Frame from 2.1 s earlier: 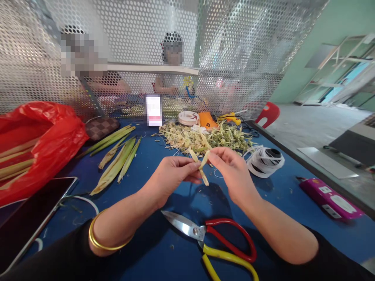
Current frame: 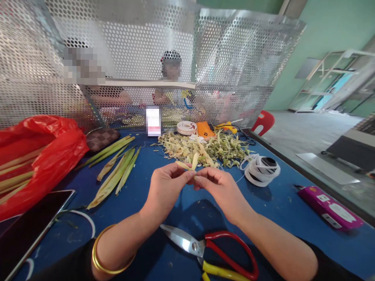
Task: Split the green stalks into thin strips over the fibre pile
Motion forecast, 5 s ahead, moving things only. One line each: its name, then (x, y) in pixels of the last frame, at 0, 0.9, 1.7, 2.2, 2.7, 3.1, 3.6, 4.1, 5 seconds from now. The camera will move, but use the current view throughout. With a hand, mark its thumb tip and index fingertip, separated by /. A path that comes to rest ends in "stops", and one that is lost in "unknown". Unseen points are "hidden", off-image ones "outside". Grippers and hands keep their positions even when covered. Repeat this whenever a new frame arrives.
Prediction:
knotted pale leaf piece: (193, 168) (195, 172) (191, 169) (189, 168) (192, 172) (198, 169) (191, 188) stops
long yellow-green leaf strip: hidden hidden hidden hidden hidden hidden hidden (110, 136) (207, 161)
left hand: (196, 172)/(194, 171) (198, 179)/(197, 189) (189, 161)/(194, 175) (190, 165)/(190, 172) (188, 166)/(192, 176) (178, 160)/(184, 165) (103, 157)/(106, 154) (111, 143)/(111, 147) (197, 180)/(193, 183)
right hand: (197, 178)/(194, 183) (196, 184)/(197, 192) (200, 175)/(198, 177) (205, 169)/(200, 175) (199, 177)/(201, 184) (205, 175)/(204, 179) (195, 207)/(190, 201) (186, 214)/(179, 216) (212, 150)/(209, 153)

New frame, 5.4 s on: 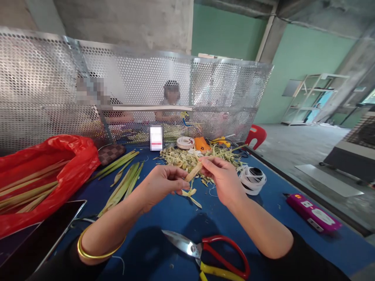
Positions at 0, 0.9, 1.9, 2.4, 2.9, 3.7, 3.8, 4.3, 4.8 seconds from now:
long yellow-green leaf strip: (197, 169) (199, 170) (190, 176) (199, 173) (192, 179) (161, 151) (162, 152) (165, 148) (167, 152)
red and yellow handled scissors: (197, 252) (197, 252) (197, 252) (197, 252) (197, 252) (198, 252) (198, 252) (204, 253) (202, 177)
left hand: (192, 185)/(191, 182) (186, 197)/(183, 197) (194, 182)/(190, 188) (194, 196)/(189, 197) (191, 189)/(189, 192) (167, 158)/(165, 159) (167, 158)/(168, 156) (168, 158)/(166, 156) (170, 155)/(170, 156)
right hand: (202, 161)/(201, 162) (205, 160)/(207, 164) (195, 168)/(193, 170) (209, 157)/(208, 158) (196, 167)/(198, 171) (233, 269)/(207, 239) outside/(206, 244) outside/(204, 232) (199, 196)/(198, 173)

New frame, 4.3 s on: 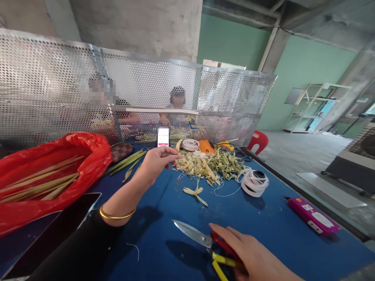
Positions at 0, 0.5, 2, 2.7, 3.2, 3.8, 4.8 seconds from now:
long yellow-green leaf strip: (178, 147) (179, 151) (174, 141) (190, 152) (173, 141) hidden (192, 191)
red and yellow handled scissors: (210, 244) (210, 175) (212, 177) (216, 172) (208, 189) (192, 233) (192, 233)
left hand: (181, 156)/(178, 155) (181, 153)/(181, 154) (179, 140)/(176, 146) (195, 153)/(191, 158) (177, 142)/(175, 147) (198, 202)/(201, 207) (190, 199)/(185, 204)
right hand: (242, 273)/(210, 226) (207, 192)/(206, 172) (224, 173)/(205, 185) (218, 172)/(211, 180) (213, 199)/(210, 192) (195, 198)/(195, 196) (197, 179)/(198, 183)

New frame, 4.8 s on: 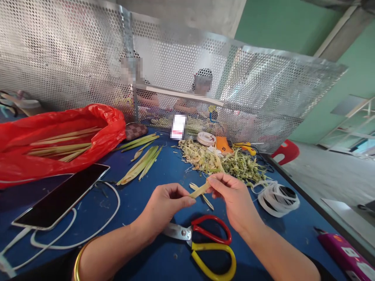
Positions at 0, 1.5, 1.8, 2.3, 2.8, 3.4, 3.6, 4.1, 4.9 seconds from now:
long yellow-green leaf strip: (200, 190) (182, 186) (190, 183) (204, 185) (203, 182) (193, 176) (193, 177) (193, 179) (192, 181)
right hand: (209, 178)/(209, 182) (196, 202)/(192, 206) (197, 199)/(195, 205) (195, 200)/(199, 196) (196, 194)/(198, 192) (197, 198)/(194, 203) (198, 198)/(193, 202) (199, 201)/(195, 203) (203, 201)/(195, 204)

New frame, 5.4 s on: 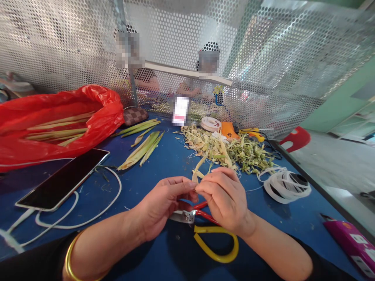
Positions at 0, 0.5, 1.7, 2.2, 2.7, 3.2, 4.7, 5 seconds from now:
long yellow-green leaf strip: (197, 167) (192, 166) (192, 164) (195, 169) (192, 165) (198, 170) (202, 178) (193, 171)
right hand: (207, 188)/(198, 193) (202, 183)/(200, 190) (204, 183)/(199, 186) (203, 184)/(204, 190) (203, 184)/(199, 185) (202, 181)/(202, 188) (201, 182)/(204, 186) (200, 183)/(198, 183)

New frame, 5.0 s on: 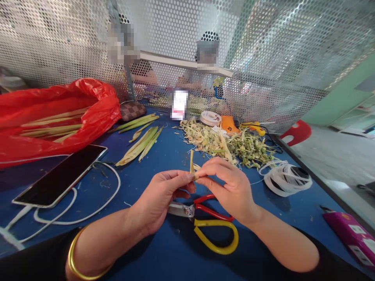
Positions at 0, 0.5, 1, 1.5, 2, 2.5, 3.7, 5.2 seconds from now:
long yellow-green leaf strip: (192, 165) (193, 168) (198, 170) (193, 169) (194, 169) (197, 173) stops
left hand: (195, 174)/(195, 186) (198, 177)/(195, 186) (198, 180)/(199, 181) (193, 176)/(194, 184) (195, 176)/(194, 181) (197, 179)/(199, 185) (195, 182)/(198, 185) (199, 178)/(198, 179)
right hand: (200, 177)/(197, 177) (199, 177)/(200, 185) (199, 177)/(203, 181) (200, 178)/(195, 181) (199, 178)/(198, 183) stops

